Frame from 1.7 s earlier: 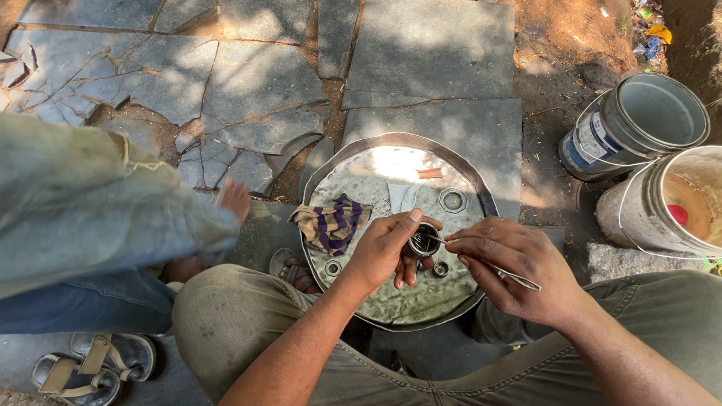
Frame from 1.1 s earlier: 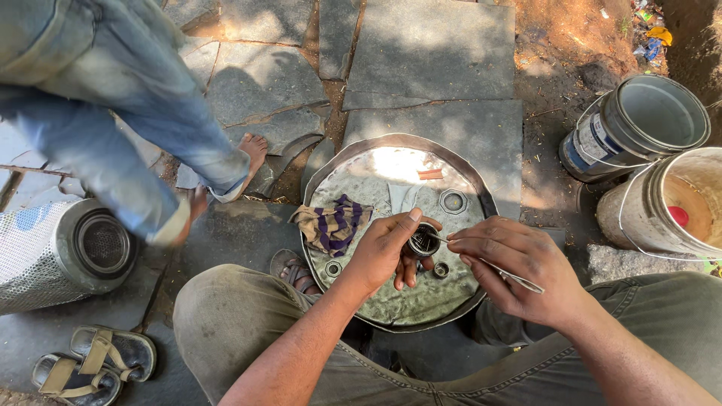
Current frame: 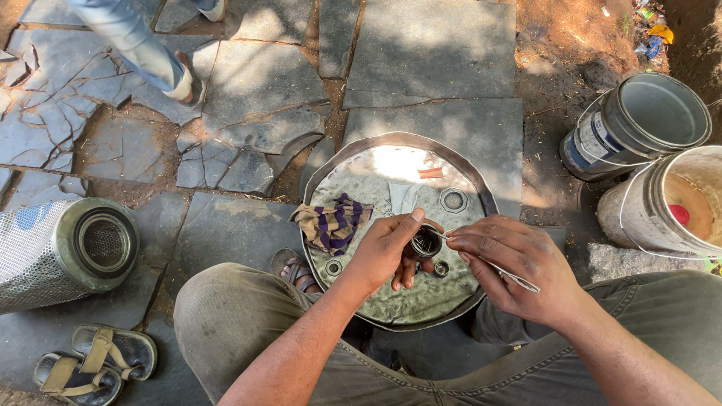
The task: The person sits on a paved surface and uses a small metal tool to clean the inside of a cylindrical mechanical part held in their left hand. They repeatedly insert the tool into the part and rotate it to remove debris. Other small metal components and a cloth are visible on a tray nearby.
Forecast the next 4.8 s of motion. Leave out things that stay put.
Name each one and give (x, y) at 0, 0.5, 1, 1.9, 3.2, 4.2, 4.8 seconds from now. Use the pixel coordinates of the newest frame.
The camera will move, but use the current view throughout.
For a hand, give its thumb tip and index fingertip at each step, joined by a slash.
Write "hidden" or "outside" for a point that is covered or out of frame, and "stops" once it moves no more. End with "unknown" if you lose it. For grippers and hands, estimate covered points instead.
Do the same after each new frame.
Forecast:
small cylindrical metal bearing cup: (425, 242) (427, 243) (428, 243) (429, 241) (430, 241) (429, 239) (419, 224)
left hand: (415, 213)/(438, 233) (416, 213)/(439, 233) (419, 214)/(443, 232) (419, 213)/(443, 231) (419, 212)/(445, 229) (417, 212)/(437, 220) (403, 202)/(422, 203)

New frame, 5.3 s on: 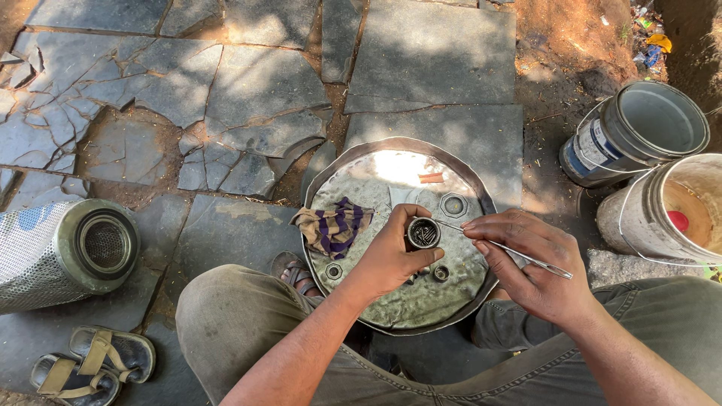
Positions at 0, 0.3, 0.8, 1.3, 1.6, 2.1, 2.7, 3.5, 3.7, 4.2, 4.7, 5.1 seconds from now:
thin metal pick tool: (502, 247) (499, 247) (488, 262) (494, 263) (489, 260) (489, 262) (485, 266) (485, 262) (487, 263) (483, 262) stops
left hand: (444, 252)/(429, 215) (436, 252)/(435, 221) (451, 261)/(428, 233) (450, 259)/(428, 231) (450, 260)/(429, 231) (451, 260)/(429, 232) (450, 257)/(430, 229) (453, 261)/(431, 234) stops
right hand: (477, 247)/(471, 235) (476, 249)/(469, 236) (467, 262)/(456, 248) (471, 261)/(462, 245) (468, 259)/(459, 242) (468, 260)/(458, 244) (465, 264)/(455, 251) (464, 259)/(456, 244) (467, 261)/(458, 244) (468, 262)/(458, 247) stops

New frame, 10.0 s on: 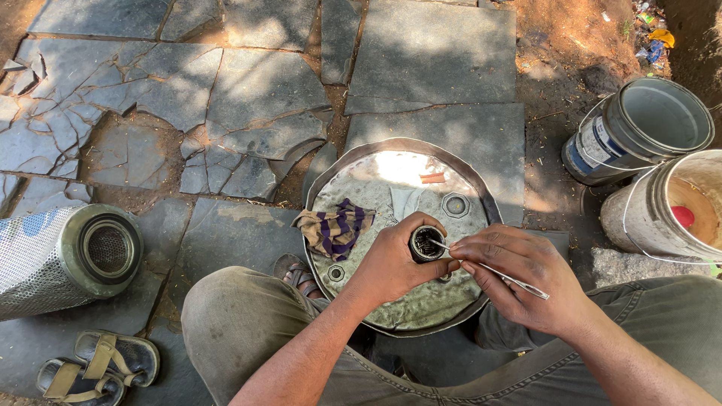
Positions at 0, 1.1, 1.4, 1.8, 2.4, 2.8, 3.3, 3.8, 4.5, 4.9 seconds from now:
left hand: (459, 271)/(441, 242) (456, 273)/(441, 241) (456, 273)/(441, 240) (452, 262)/(422, 220) (444, 251)/(426, 215) (455, 262)/(435, 234) (454, 264)/(440, 237) stops

